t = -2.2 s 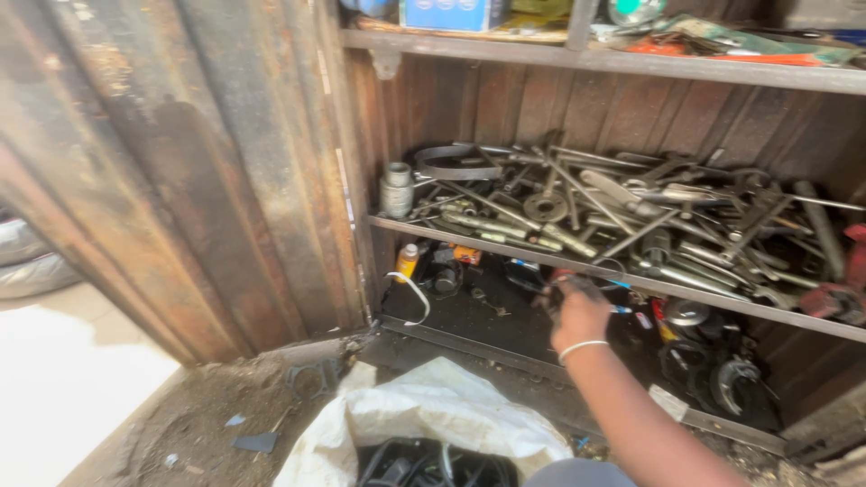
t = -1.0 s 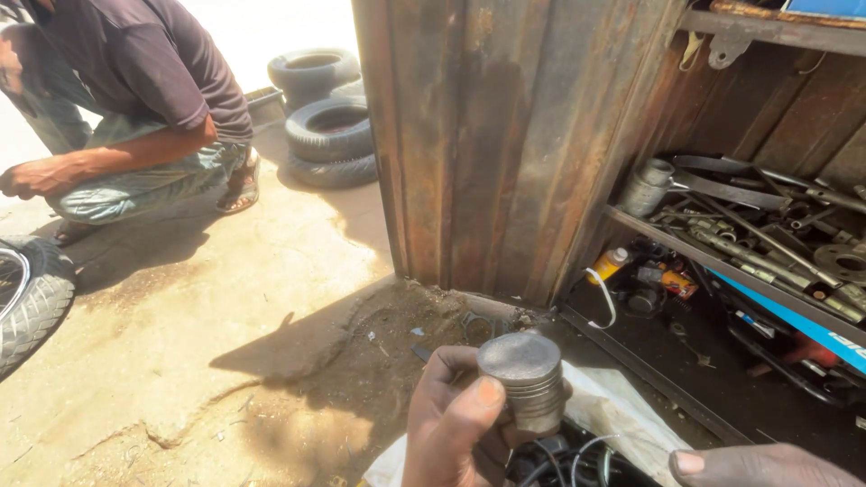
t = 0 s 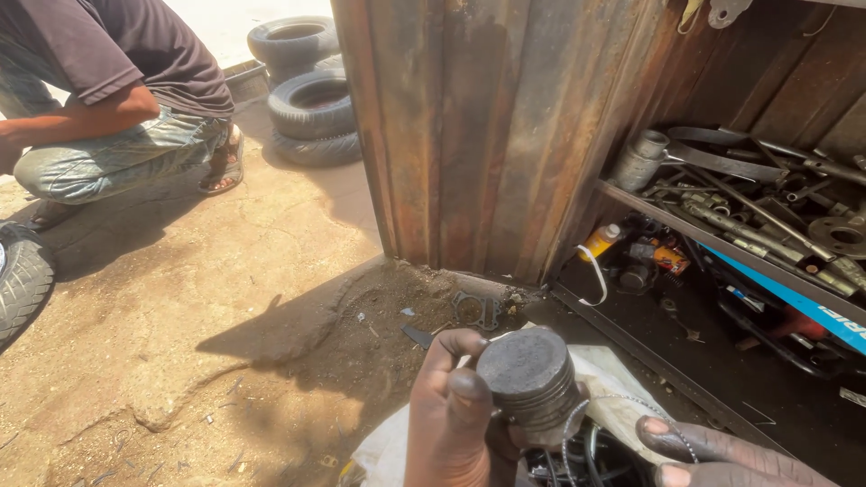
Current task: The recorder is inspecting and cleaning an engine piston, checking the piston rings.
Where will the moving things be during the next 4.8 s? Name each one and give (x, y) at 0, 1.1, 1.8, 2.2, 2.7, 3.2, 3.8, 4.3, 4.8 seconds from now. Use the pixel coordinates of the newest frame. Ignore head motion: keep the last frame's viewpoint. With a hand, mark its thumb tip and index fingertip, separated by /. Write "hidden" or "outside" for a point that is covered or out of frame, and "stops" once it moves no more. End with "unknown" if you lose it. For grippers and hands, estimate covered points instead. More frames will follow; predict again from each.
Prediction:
grey metal engine piston: (530, 383) (518, 370) (514, 367) (510, 370) (507, 371) (508, 372) (501, 369) (499, 382) (506, 390)
thin wavy metal piston ring: (628, 446) (604, 445) (601, 442) (597, 438) (600, 439) (592, 436) (587, 429) (569, 439) (575, 405)
left hand: (463, 362)/(484, 346) (443, 373)/(478, 342) (454, 371)/(475, 338) (452, 376)/(465, 337) (447, 376)/(465, 338) (445, 371)/(467, 338) (440, 363)/(458, 336) (417, 347)/(462, 341) (417, 332)/(473, 339)
right hand: (730, 448)/(706, 424) outside/(658, 466) (658, 483)/(643, 441) outside/(634, 455) (671, 472)/(647, 429) (658, 470)/(633, 426) (667, 473)/(632, 415) outside/(599, 466) (625, 398)/(604, 388)

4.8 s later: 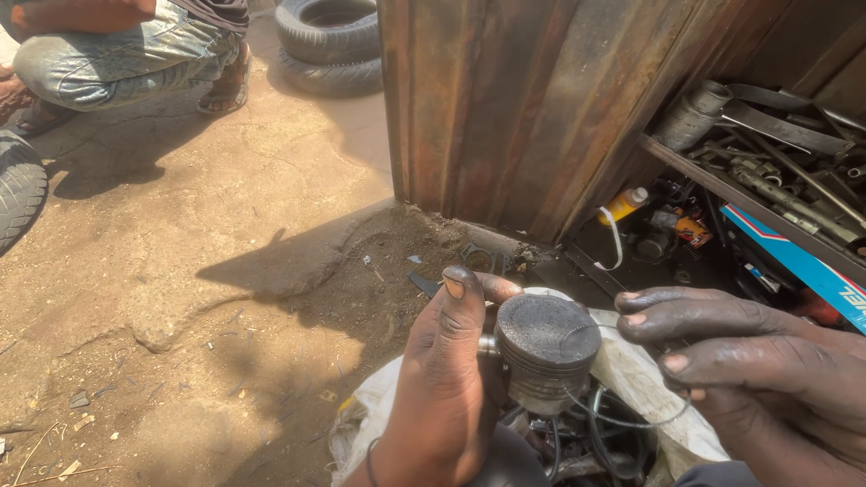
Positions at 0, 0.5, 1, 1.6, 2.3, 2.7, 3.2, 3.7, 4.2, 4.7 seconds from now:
grey metal engine piston: (545, 352) (548, 354) (551, 354) (560, 355) (575, 321) (555, 321) (569, 343) (570, 354) (573, 361) (560, 350)
thin wavy metal piston ring: (625, 376) (602, 354) (602, 352) (580, 340) hidden hidden hidden hidden hidden hidden
left hand: (450, 279)/(508, 292) (462, 283)/(509, 297) (474, 281)/(519, 298) (485, 281)/(550, 301) (554, 307)/(577, 286) (496, 289)/(544, 293) (534, 325)/(566, 287) (549, 351)/(527, 255) (508, 314)/(579, 280) (500, 291)/(573, 288)
right hand: (687, 374)/(667, 361) (653, 361)/(622, 335) (620, 405)/(597, 328) (617, 375)/(563, 303) (628, 337)/(572, 275) (612, 354)/(635, 319) (616, 380)/(642, 349) (611, 391)/(623, 317) (621, 396)/(658, 346) (614, 386)/(635, 338)

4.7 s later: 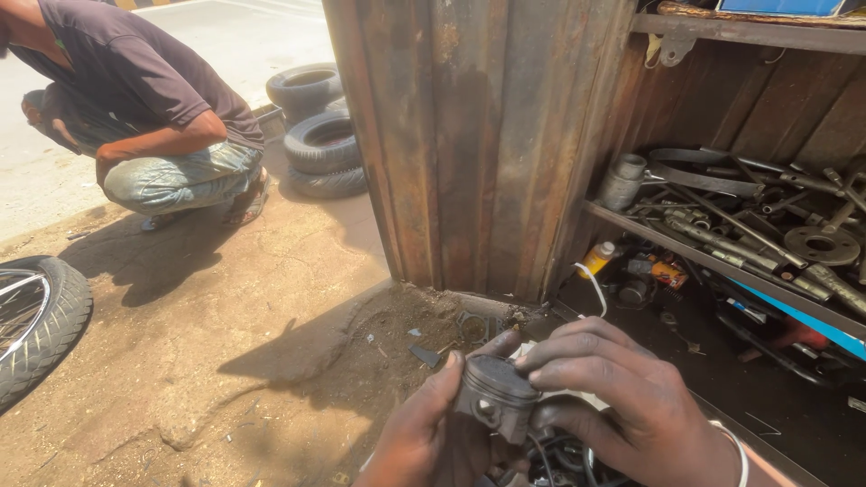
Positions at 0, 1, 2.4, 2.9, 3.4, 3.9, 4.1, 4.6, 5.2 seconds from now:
grey metal engine piston: (497, 396) (480, 379) (480, 377) (490, 391) (491, 393) (492, 393) (491, 389) (486, 383) (482, 376)
left hand: (448, 352)/(513, 343) (452, 349)/(496, 340) (451, 359)/(502, 357) (468, 376)/(511, 369) (463, 380)/(510, 355) (462, 378)/(513, 356) (470, 371)/(511, 372) (472, 374)/(502, 388) (455, 347)/(506, 363)
right hand: (536, 420)/(537, 376) (514, 404)/(508, 365) (513, 406)/(515, 375) (515, 416)/(521, 384) (522, 426)/(527, 398) (530, 414)/(527, 382) (526, 408)/(527, 382) (522, 410)/(529, 382) (530, 395)/(531, 372)

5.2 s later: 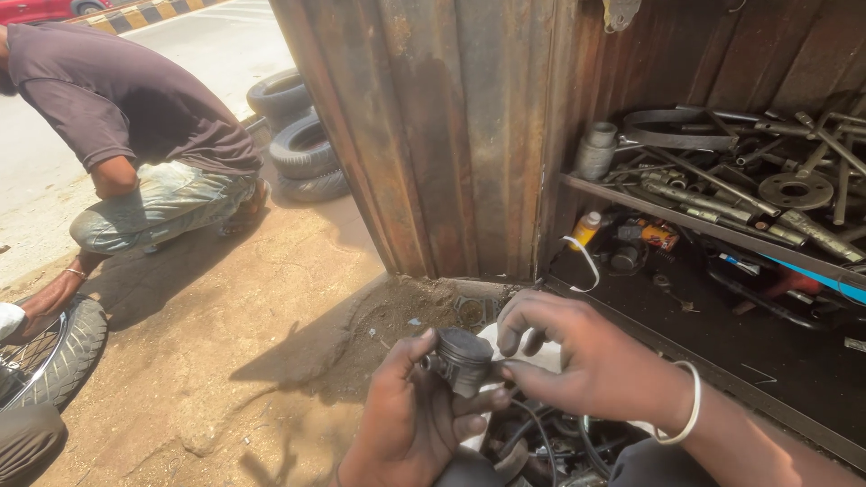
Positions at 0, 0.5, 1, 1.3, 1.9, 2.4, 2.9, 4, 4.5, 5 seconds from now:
grey metal engine piston: (461, 361) (468, 353) (452, 352) (443, 352) (454, 363) (452, 369) (451, 366) (455, 369) stops
left hand: (431, 336)/(484, 345) (426, 328)/(495, 355) (469, 354)/(444, 320) (457, 361)/(441, 335) (482, 385)/(427, 326) (490, 384)/(428, 345) (494, 379)/(423, 341) (501, 410)/(422, 352) (502, 411)/(423, 356) (505, 417)/(426, 359)
right hand: (506, 374)/(506, 352) (497, 368)/(476, 335) (480, 364)/(476, 340) (479, 380)/(474, 360) (499, 389)/(493, 380) (497, 392)/(495, 380) (496, 384)/(490, 376) (504, 388)/(486, 379) (507, 393)/(499, 388) (510, 396)/(504, 392)

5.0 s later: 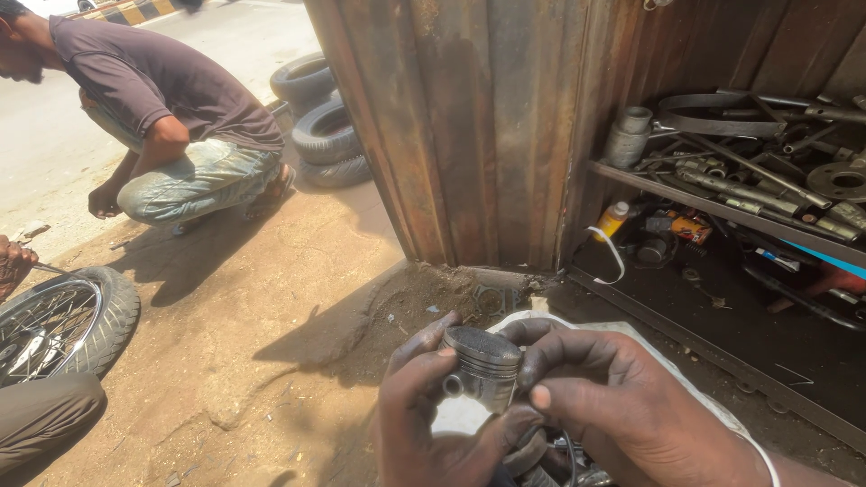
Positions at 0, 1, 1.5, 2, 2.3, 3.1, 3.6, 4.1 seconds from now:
grey metal engine piston: (479, 367) (479, 370) (477, 374) (479, 367) (471, 368) (491, 392) (491, 390) (487, 400)
left hand: (530, 415)/(448, 351) (501, 400)/(455, 330) (480, 402)/(451, 340) (451, 394)/(449, 329) (460, 377)/(441, 333) (478, 368)/(478, 346) (481, 372)/(480, 350) (497, 415)/(488, 354)
right hand: (536, 392)/(530, 388) (516, 412)/(494, 350) (512, 425)/(497, 349) (509, 411)/(491, 332) (509, 416)/(479, 331) (512, 445)/(479, 345) (523, 439)/(485, 348) (522, 440)/(483, 359)

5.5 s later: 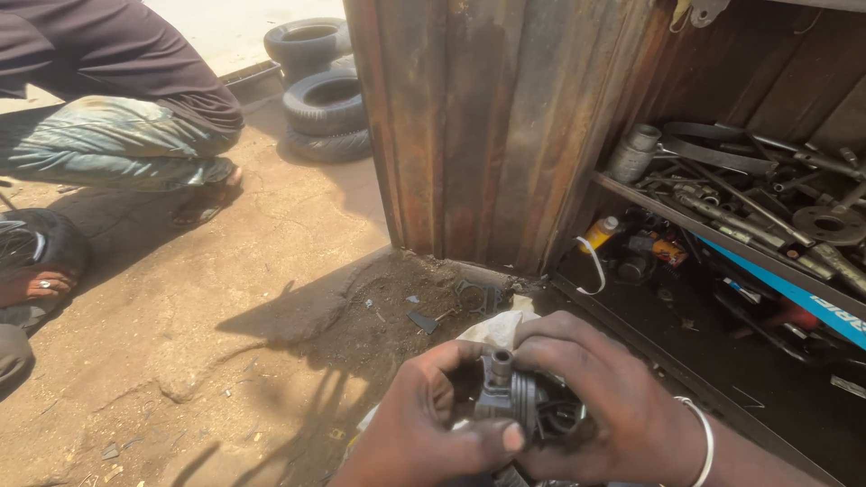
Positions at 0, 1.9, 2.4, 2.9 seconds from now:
grey metal engine piston: (507, 398) hidden hidden (505, 338)
right hand: (518, 445)/(518, 354) outside outside (772, 356)/(780, 335)

